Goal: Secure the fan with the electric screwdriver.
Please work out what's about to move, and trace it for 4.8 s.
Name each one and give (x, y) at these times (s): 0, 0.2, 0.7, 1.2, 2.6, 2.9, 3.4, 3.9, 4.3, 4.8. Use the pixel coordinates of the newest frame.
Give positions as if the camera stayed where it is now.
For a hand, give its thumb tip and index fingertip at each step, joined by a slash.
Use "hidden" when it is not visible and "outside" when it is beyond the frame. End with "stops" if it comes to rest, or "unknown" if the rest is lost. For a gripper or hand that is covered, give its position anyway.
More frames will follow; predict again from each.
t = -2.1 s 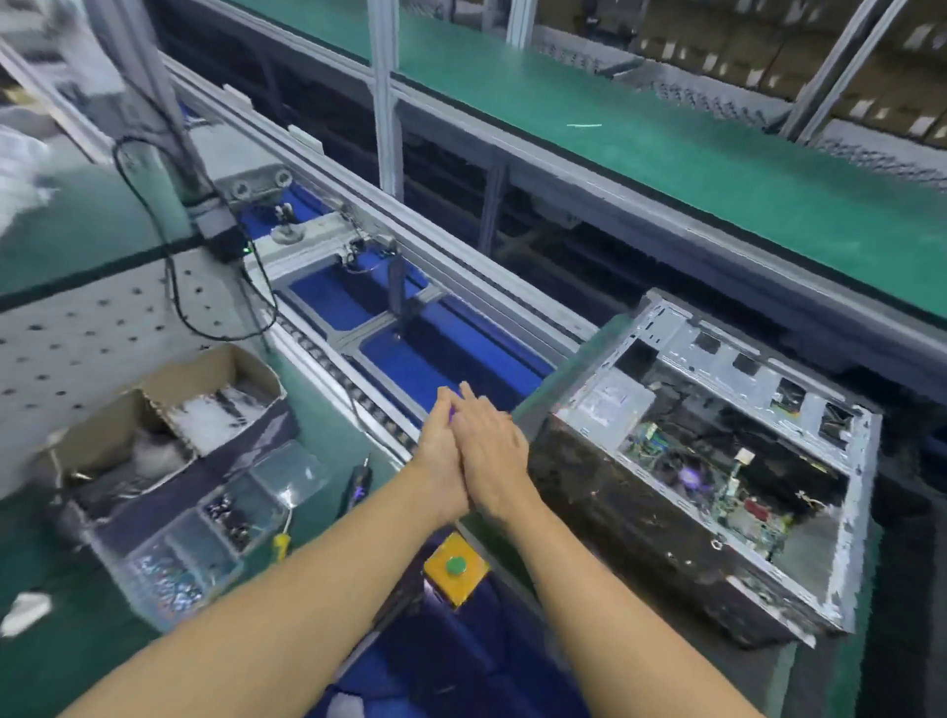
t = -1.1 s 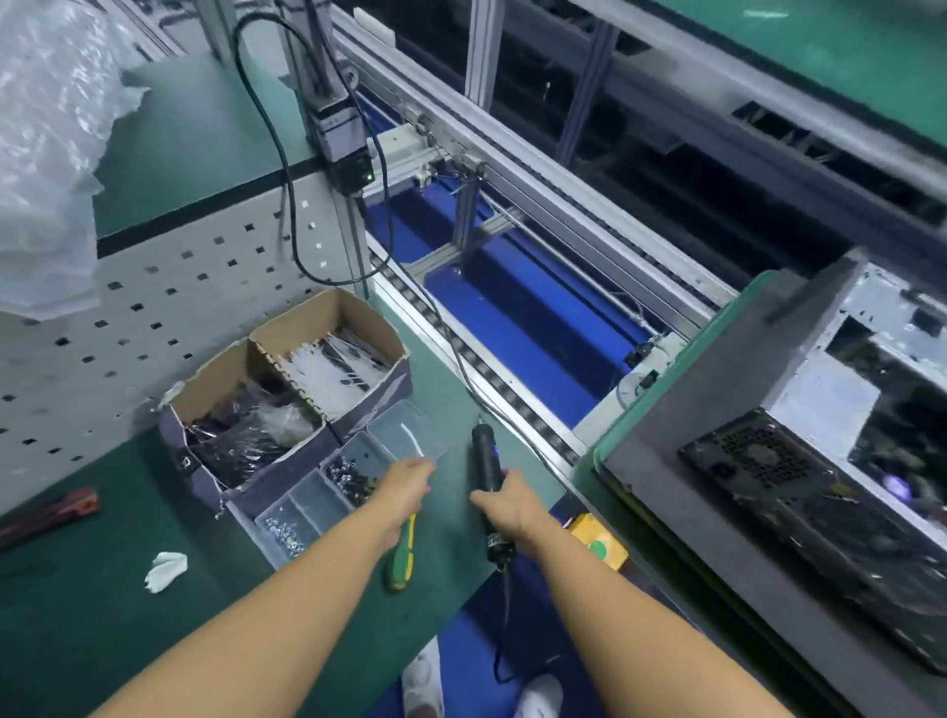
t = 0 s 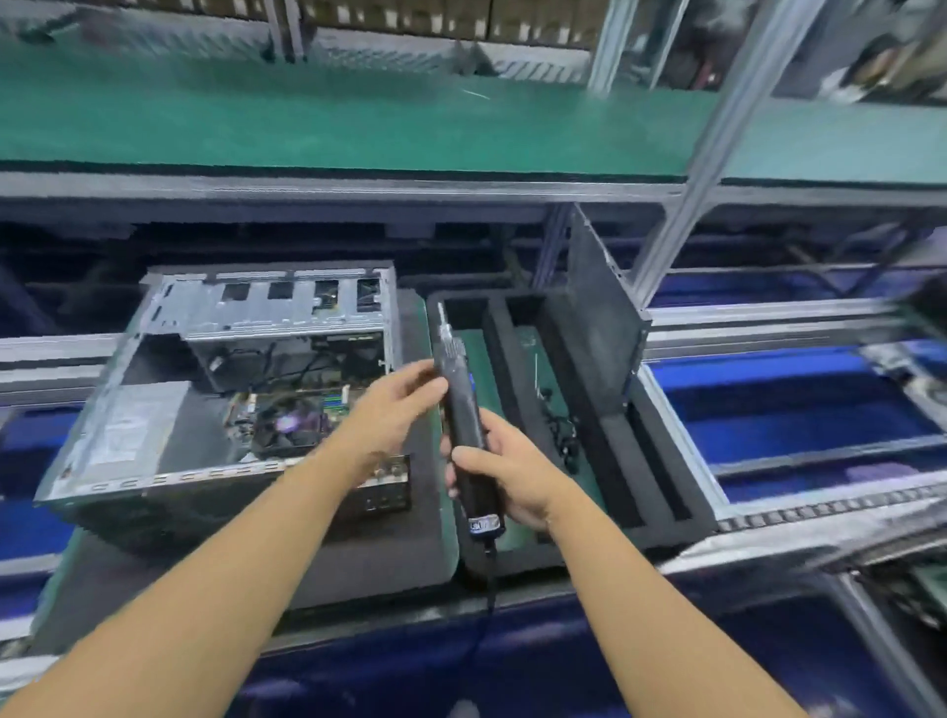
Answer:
black electric screwdriver: (468, 437) (545, 438) (572, 478) (573, 477) (554, 428) (554, 438) (545, 443) (543, 439) (520, 439) (379, 458)
small black screw: hidden hidden hidden hidden (493, 340) (491, 339) (480, 340) (478, 341) (458, 342) hidden
left hand: (445, 384)/(454, 368) (482, 398)/(496, 381) (471, 458)/(484, 457) (497, 510)/(495, 491) (495, 340)/(504, 341) (493, 338)/(503, 339) (482, 341)/(494, 342) (478, 341)/(486, 340) (458, 334)/(465, 338) (361, 319)/(380, 338)
right hand: (445, 456)/(444, 430) (518, 449)/(514, 427) (547, 492)/(550, 483) (550, 489)/(552, 483) (531, 467)/(528, 435) (529, 471)/(526, 440) (522, 474)/(520, 447) (521, 471)/(519, 444) (498, 473)/(488, 423) (369, 488)/(375, 420)

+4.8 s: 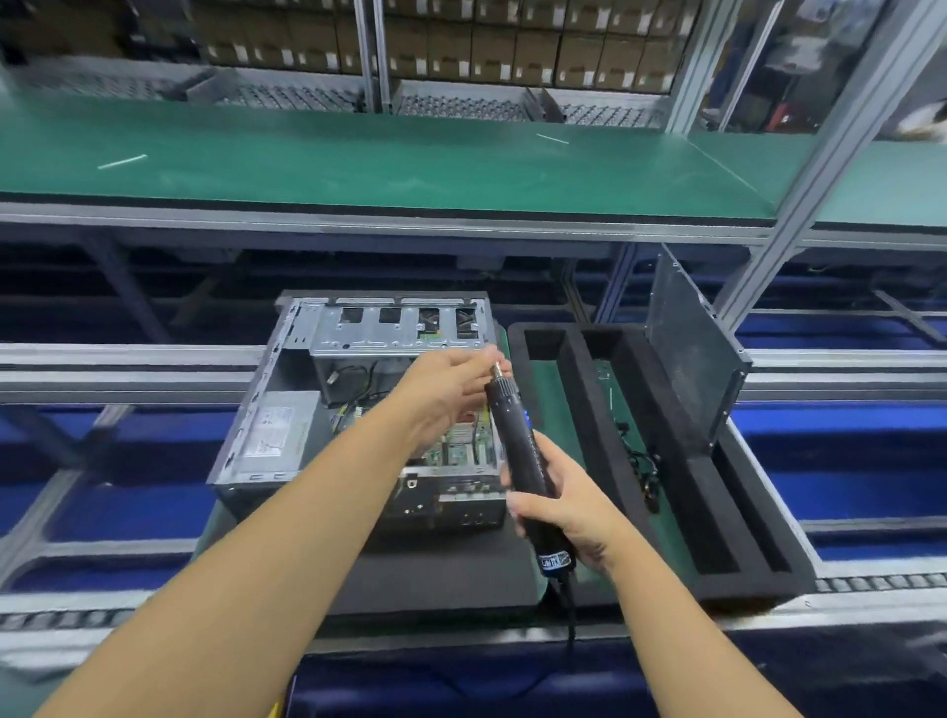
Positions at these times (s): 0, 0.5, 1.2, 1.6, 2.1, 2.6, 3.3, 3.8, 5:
black electric screwdriver: (528, 469) (481, 553) (471, 608) (459, 612) (472, 622) (464, 628) (444, 625) (444, 630) (386, 685)
left hand: (498, 346)/(509, 363) (363, 507)/(375, 461) (387, 483)/(384, 461) (389, 476)/(386, 461) (386, 480)/(386, 462) stops
right hand: (502, 498)/(502, 437) (447, 584)/(457, 522) (434, 633)/(446, 581) (421, 637)/(434, 583) (438, 641)/(448, 588) (428, 643)/(441, 587) (411, 646)/(419, 599) (411, 652)/(418, 600) (352, 714)/(366, 638)

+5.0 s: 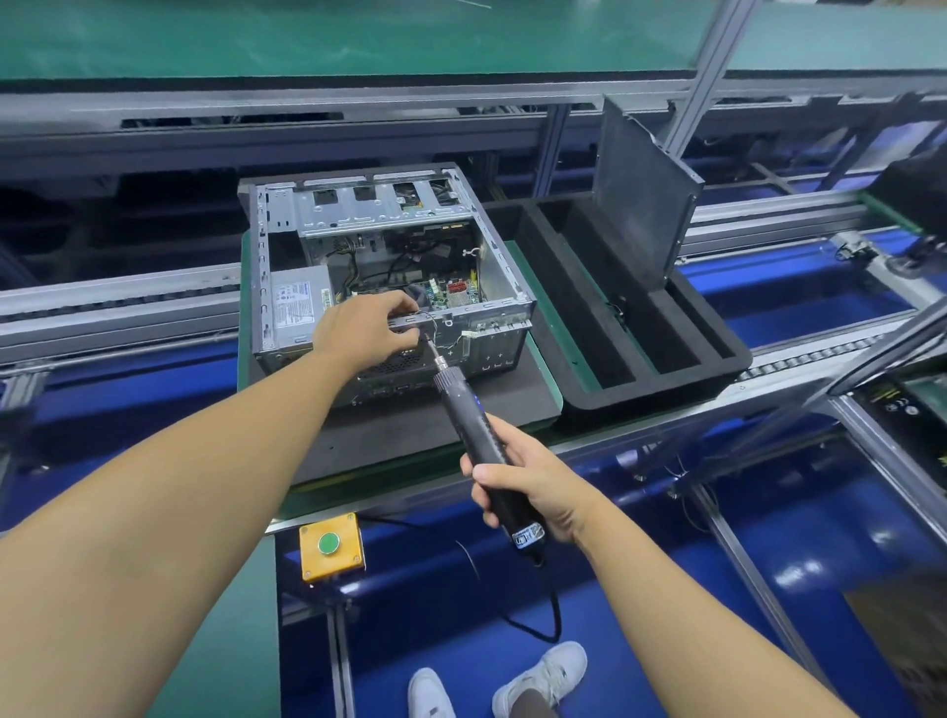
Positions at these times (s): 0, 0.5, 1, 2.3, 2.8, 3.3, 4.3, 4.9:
black electric screwdriver: (485, 453) (466, 440) (466, 437) (469, 431) (461, 426) (460, 427) (529, 404) (653, 332)
left hand: (418, 329)/(414, 311) (416, 331)/(416, 309) (418, 329)/(415, 308) (416, 329)/(414, 310) (419, 331)/(416, 310) (419, 331)/(417, 310) (429, 324)/(419, 309) (550, 237)/(538, 271)
right hand: (468, 474)/(455, 431) (440, 452)/(437, 409) (441, 447)/(439, 402) (444, 435)/(442, 389) (434, 430)/(434, 388) (436, 432)/(436, 391) (507, 415)/(499, 367) (636, 331)/(627, 329)

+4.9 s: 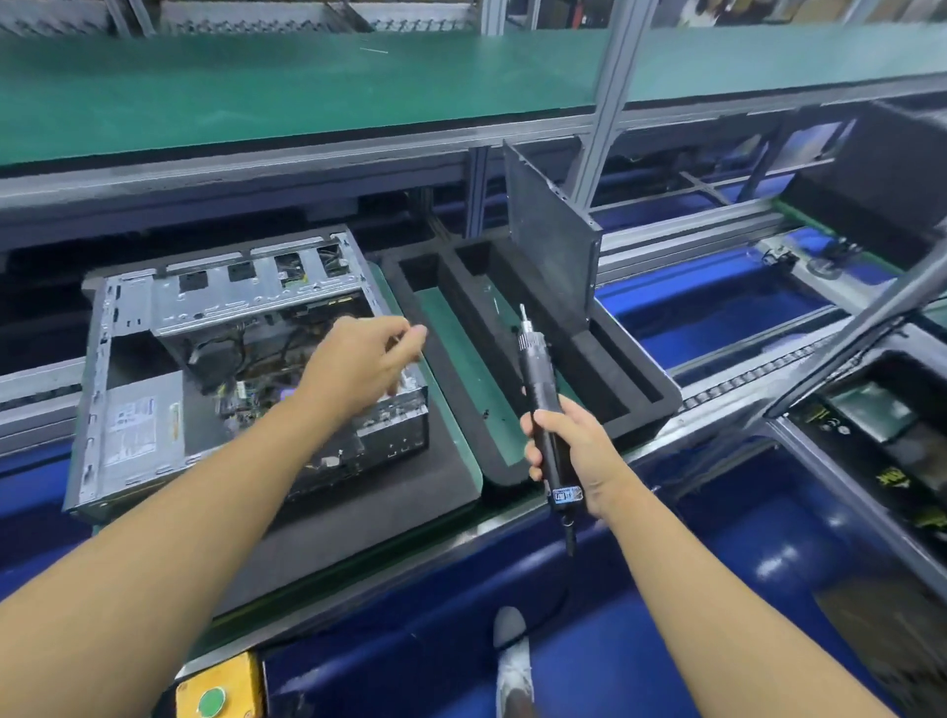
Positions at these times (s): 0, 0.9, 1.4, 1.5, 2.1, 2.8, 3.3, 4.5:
black electric screwdriver: (549, 419) (558, 393) (562, 385) (563, 384) (538, 374) (535, 377) (536, 382) (529, 372)
left hand: (417, 328)/(410, 365) (480, 416)/(478, 408) (470, 414)/(481, 414) (470, 412)/(482, 412) (472, 308)/(478, 308) (472, 319)/(478, 319) (475, 318)/(479, 318) (461, 316)/(454, 310)
right hand: (526, 424)/(524, 413) (546, 393)/(539, 385) (551, 387)/(541, 377) (552, 387)/(540, 377) (525, 380)/(516, 369) (529, 391)/(511, 361) (526, 395)/(511, 359) (518, 388)/(504, 351)

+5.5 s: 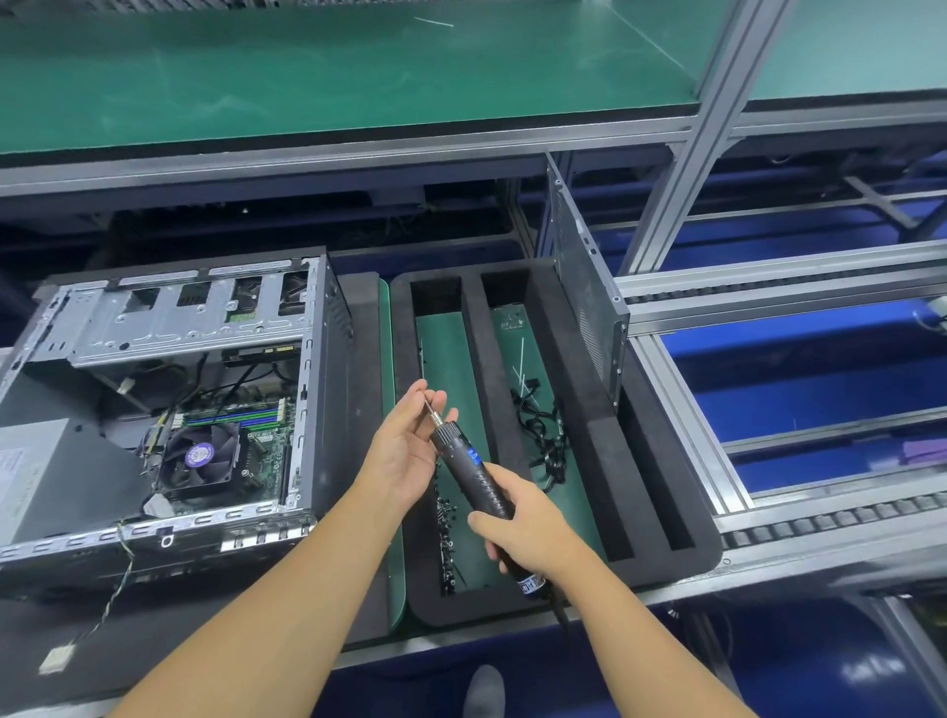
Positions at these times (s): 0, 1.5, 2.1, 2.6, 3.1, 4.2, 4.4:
black electric screwdriver: (487, 500) outside outside outside outside outside outside
small black screw: (425, 395) hidden (58, 698) (133, 610) (160, 606) (15, 613) (15, 613)
left hand: (425, 397)/(428, 387) (86, 575)/(83, 527) (109, 559)/(67, 531) (114, 562)/(57, 537) (131, 556)/(172, 468) (23, 569)/(49, 527) (23, 568)/(43, 532)
right hand: (472, 517)/(462, 468) outside outside outside/(140, 715) outside outside outside

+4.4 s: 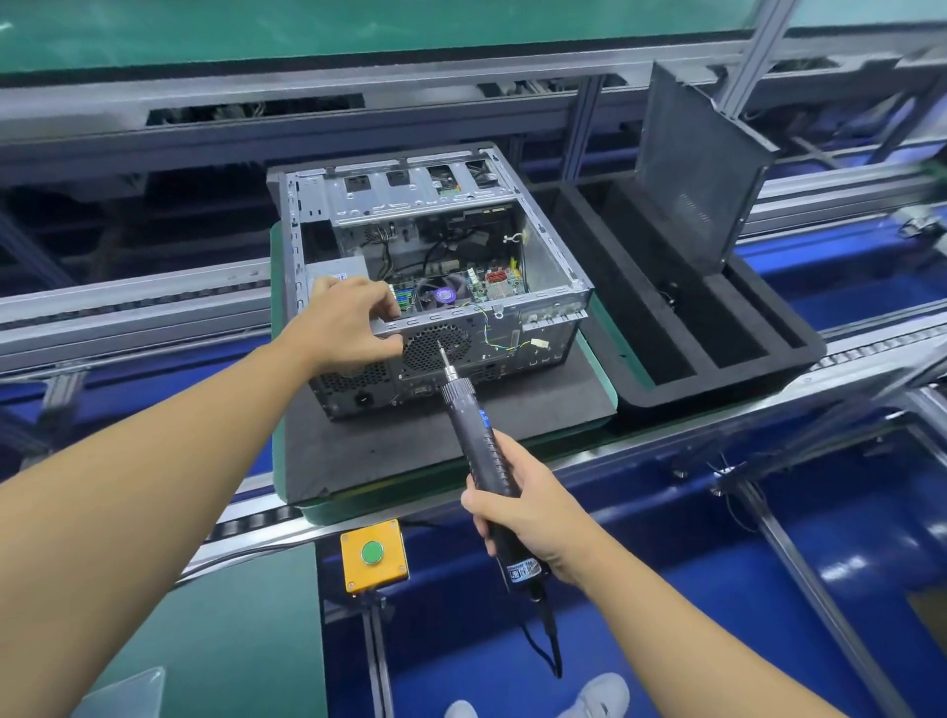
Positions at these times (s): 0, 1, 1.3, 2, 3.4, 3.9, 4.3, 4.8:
black electric screwdriver: (490, 478) (458, 470) (451, 467) (453, 461) (468, 457) (533, 446) (600, 392) (685, 283)
small black screw: (440, 343) (408, 343) hidden hidden hidden hidden hidden hidden
left hand: (400, 338)/(393, 322) (401, 334)/(391, 322) (395, 342)/(391, 319) (394, 339)/(390, 319) (403, 333)/(391, 322) (415, 336)/(406, 317) (463, 294)/(461, 289) (595, 190)/(584, 231)
right hand: (461, 497)/(463, 448) (429, 491)/(433, 435) (423, 488)/(426, 431) (427, 484)/(428, 425) (437, 473)/(439, 436) (498, 456)/(500, 419) (567, 399)/(566, 362) (668, 288)/(662, 277)

